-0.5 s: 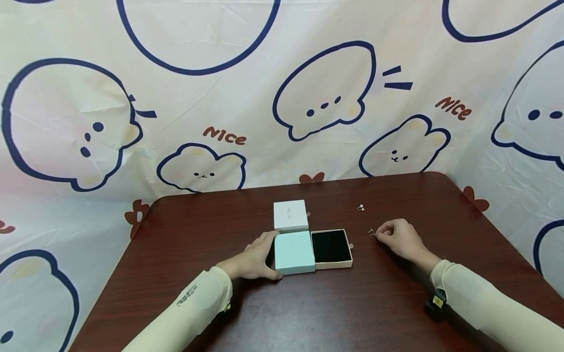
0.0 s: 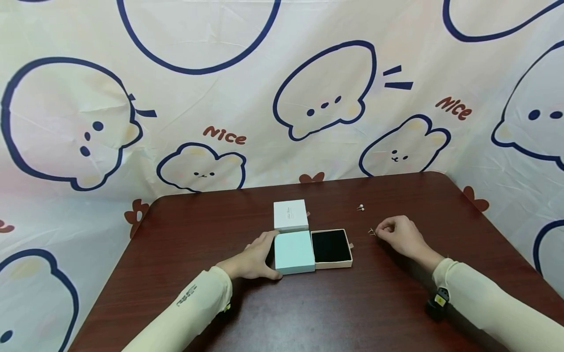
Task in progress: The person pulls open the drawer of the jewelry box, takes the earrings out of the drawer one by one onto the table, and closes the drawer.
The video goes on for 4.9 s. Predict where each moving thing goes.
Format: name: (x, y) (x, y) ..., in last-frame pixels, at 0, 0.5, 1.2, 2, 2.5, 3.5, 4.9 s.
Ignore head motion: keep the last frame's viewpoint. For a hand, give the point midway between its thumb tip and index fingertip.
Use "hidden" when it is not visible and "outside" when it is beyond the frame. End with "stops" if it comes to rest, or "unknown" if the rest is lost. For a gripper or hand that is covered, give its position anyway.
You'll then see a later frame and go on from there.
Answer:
right hand: (371, 231) (364, 234) (356, 242) (350, 246) (346, 247) stops

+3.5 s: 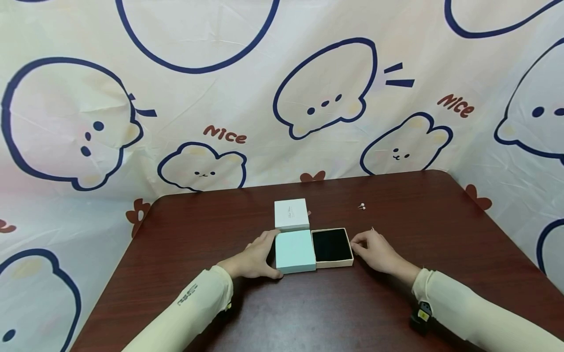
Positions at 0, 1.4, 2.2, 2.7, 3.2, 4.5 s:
right hand: (345, 246) (344, 246) (340, 247) (339, 248) (338, 248) (332, 248)

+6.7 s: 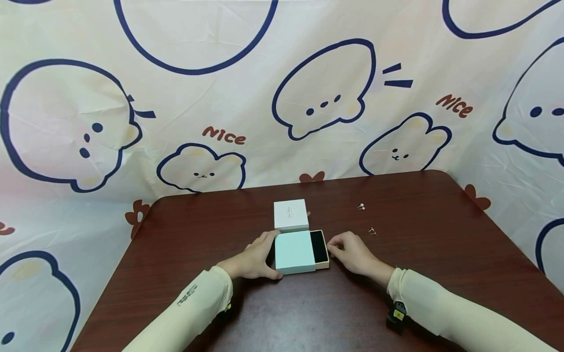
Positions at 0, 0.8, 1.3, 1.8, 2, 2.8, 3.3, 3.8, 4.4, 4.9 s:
right hand: (322, 249) (320, 249) (317, 250) (315, 249) (315, 250) (312, 250) stops

